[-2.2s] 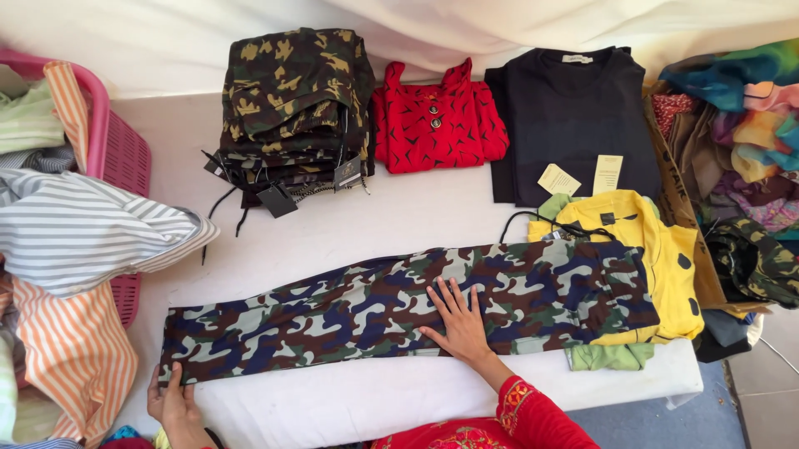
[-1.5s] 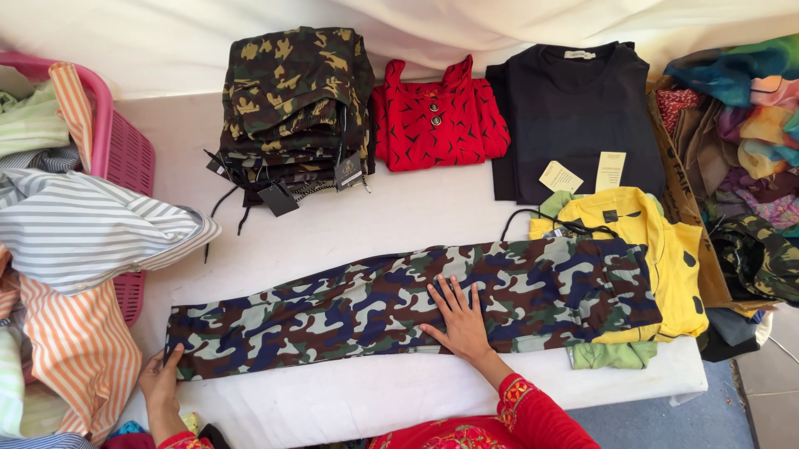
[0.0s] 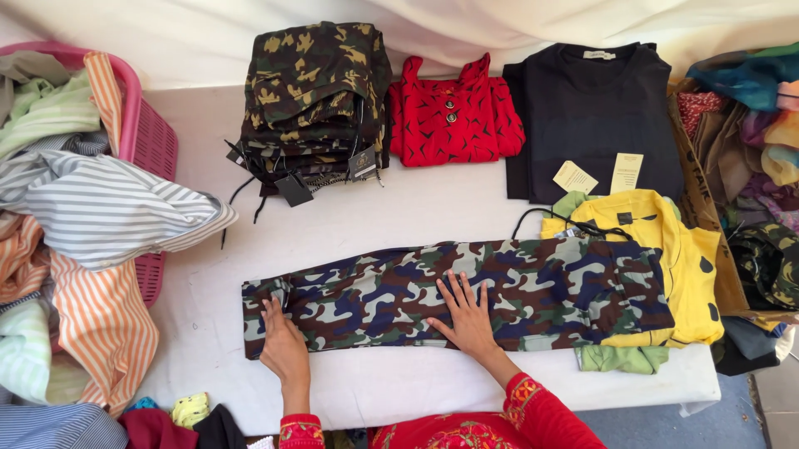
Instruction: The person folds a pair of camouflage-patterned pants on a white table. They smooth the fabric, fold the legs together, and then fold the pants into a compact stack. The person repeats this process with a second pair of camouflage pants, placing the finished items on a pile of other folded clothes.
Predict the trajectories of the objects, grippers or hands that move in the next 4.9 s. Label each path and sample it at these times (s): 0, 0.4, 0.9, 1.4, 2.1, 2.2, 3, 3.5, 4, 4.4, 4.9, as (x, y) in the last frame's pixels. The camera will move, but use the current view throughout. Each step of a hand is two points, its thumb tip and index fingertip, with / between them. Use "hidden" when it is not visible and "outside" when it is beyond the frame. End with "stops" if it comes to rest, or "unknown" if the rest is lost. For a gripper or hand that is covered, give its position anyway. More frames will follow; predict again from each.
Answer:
left hand: (286, 318)/(275, 298) (305, 320)/(293, 298) (273, 316)/(260, 298) (267, 309)/(253, 291) (283, 304)/(273, 286) (288, 306)/(278, 287) (287, 305)/(265, 288) (309, 312)/(299, 288) (281, 313)/(271, 294) (255, 314)/(228, 310) (262, 310)/(255, 316)
right hand: (427, 321)/(439, 280) (417, 359)/(411, 338) (365, 269)/(365, 262) (351, 250)/(354, 247) (382, 338)/(380, 334) (375, 348)/(379, 335) (355, 353)/(346, 317) stops

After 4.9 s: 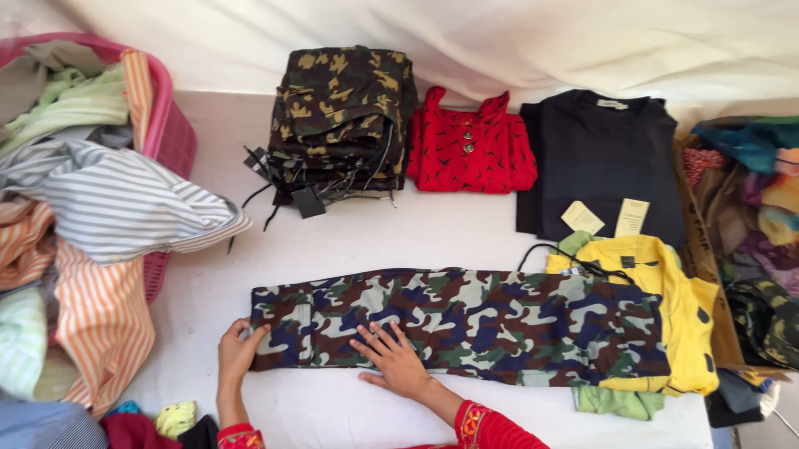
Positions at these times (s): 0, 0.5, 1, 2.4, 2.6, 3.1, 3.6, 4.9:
blue and grey camouflage pants: (459, 323) (496, 323) (507, 323) (501, 317) (454, 329) (463, 329) (461, 338) (462, 339)
left hand: (269, 325)/(261, 330) (346, 324)/(332, 319) (394, 339)/(380, 314) (352, 320)/(351, 325) (323, 328)/(317, 331) (451, 355)/(437, 333) (405, 350)/(394, 321) (480, 351)/(472, 340)
right hand: (358, 377)/(353, 338) (364, 316)/(356, 312) (411, 300)/(406, 296) (384, 328)/(394, 292) (345, 337)/(354, 298) (439, 313)/(438, 299) (417, 331)/(422, 302) (490, 330)/(491, 323)

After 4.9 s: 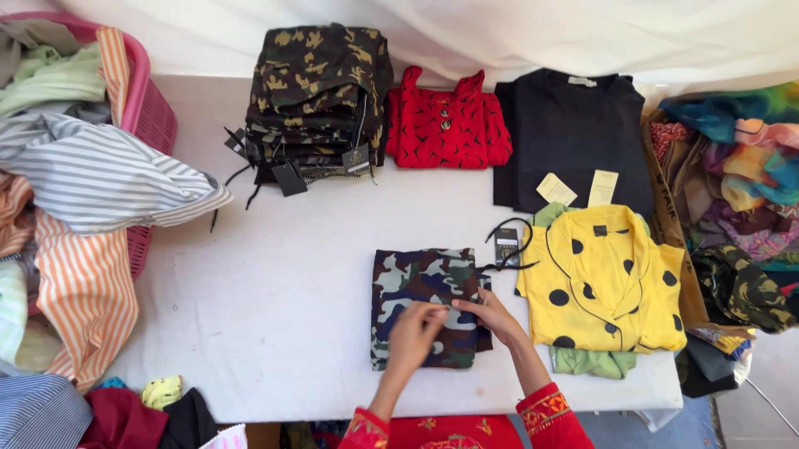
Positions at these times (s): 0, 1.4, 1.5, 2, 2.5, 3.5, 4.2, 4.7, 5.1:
blue and grey camouflage pants: (427, 307) (438, 304) (440, 302) (442, 292) (447, 249) (441, 258) (450, 285) (433, 299) (372, 95)
left hand: (441, 313)/(435, 305) (427, 293)/(414, 263) (432, 292)/(415, 261) (419, 286)/(404, 261) (357, 293)/(372, 285) (436, 287)/(417, 256) (422, 297)/(408, 287) (403, 304)/(387, 283) (320, 107)/(292, 73)
right hand: (454, 299)/(457, 294) (470, 296)/(491, 289) (469, 295)/(482, 294) (466, 276)/(477, 261) (435, 301)/(443, 271) (452, 276)/(468, 253) (478, 296)/(484, 297) (460, 297)/(471, 292) (409, 95)/(426, 76)

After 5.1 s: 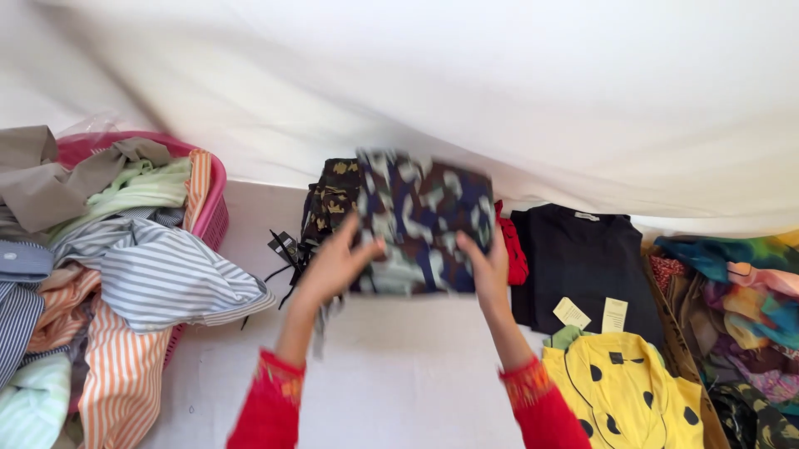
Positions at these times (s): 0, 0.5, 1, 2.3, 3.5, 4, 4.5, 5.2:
blue and grey camouflage pants: (422, 227) (371, 200) (372, 202) (368, 204) (353, 194) stops
green and tan camouflage pants: (757, 413) (757, 413) (757, 413) (757, 413) (757, 413) (757, 413) (757, 413) (760, 447)
left hand: (382, 241)/(355, 208) (335, 192)/(328, 187) (337, 200)/(308, 188) (393, 240)/(368, 198) (428, 427)/(415, 394) (473, 399)/(456, 376) (509, 406)/(501, 379) (488, 411)/(482, 387)
right hand: (460, 235)/(473, 217) (405, 192)/(412, 189) (405, 197)/(417, 197) (370, 201)/(376, 181) (442, 413)/(458, 380) outside/(480, 441) (743, 437)/(730, 430) (709, 391)/(722, 386)

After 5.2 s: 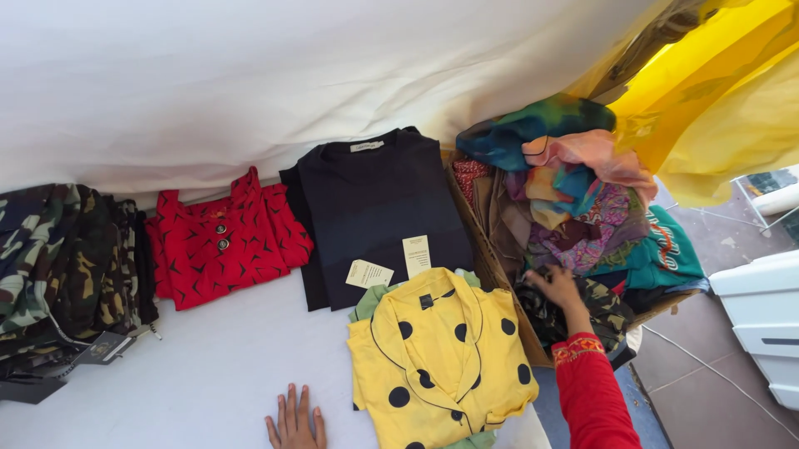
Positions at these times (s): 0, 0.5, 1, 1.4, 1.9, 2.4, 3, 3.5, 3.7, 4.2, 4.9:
green and tan camouflage pants: (577, 309) (595, 281) (460, 329) (283, 391) (222, 431) outside outside outside outside (157, 447) outside
left hand: (316, 408)/(303, 387) (314, 409)/(301, 387) (316, 396)/(299, 377) outside outside outside outside outside outside outside outside
right hand: (531, 276)/(542, 265) (641, 256)/(650, 259) unknown

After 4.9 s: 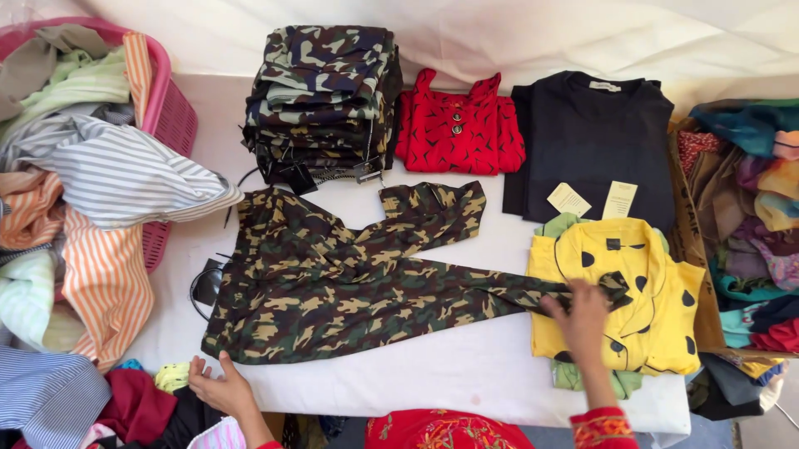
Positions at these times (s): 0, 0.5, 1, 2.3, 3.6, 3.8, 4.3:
green and tan camouflage pants: (356, 284) (361, 284) (371, 294) (366, 286) (373, 268) (378, 269) (384, 282)
left hand: (230, 351)/(197, 359) (260, 335)/(228, 324) (311, 324)/(284, 311) (316, 280)/(315, 265) (278, 189)/(273, 178) (279, 188)/(270, 182) (241, 269)/(238, 254)
right hand: (547, 299)/(571, 279) (569, 322)/(567, 315) (585, 345)/(589, 340) (490, 252)/(496, 237) (469, 202)/(475, 187) (479, 224)/(475, 206) (574, 255)/(571, 245)

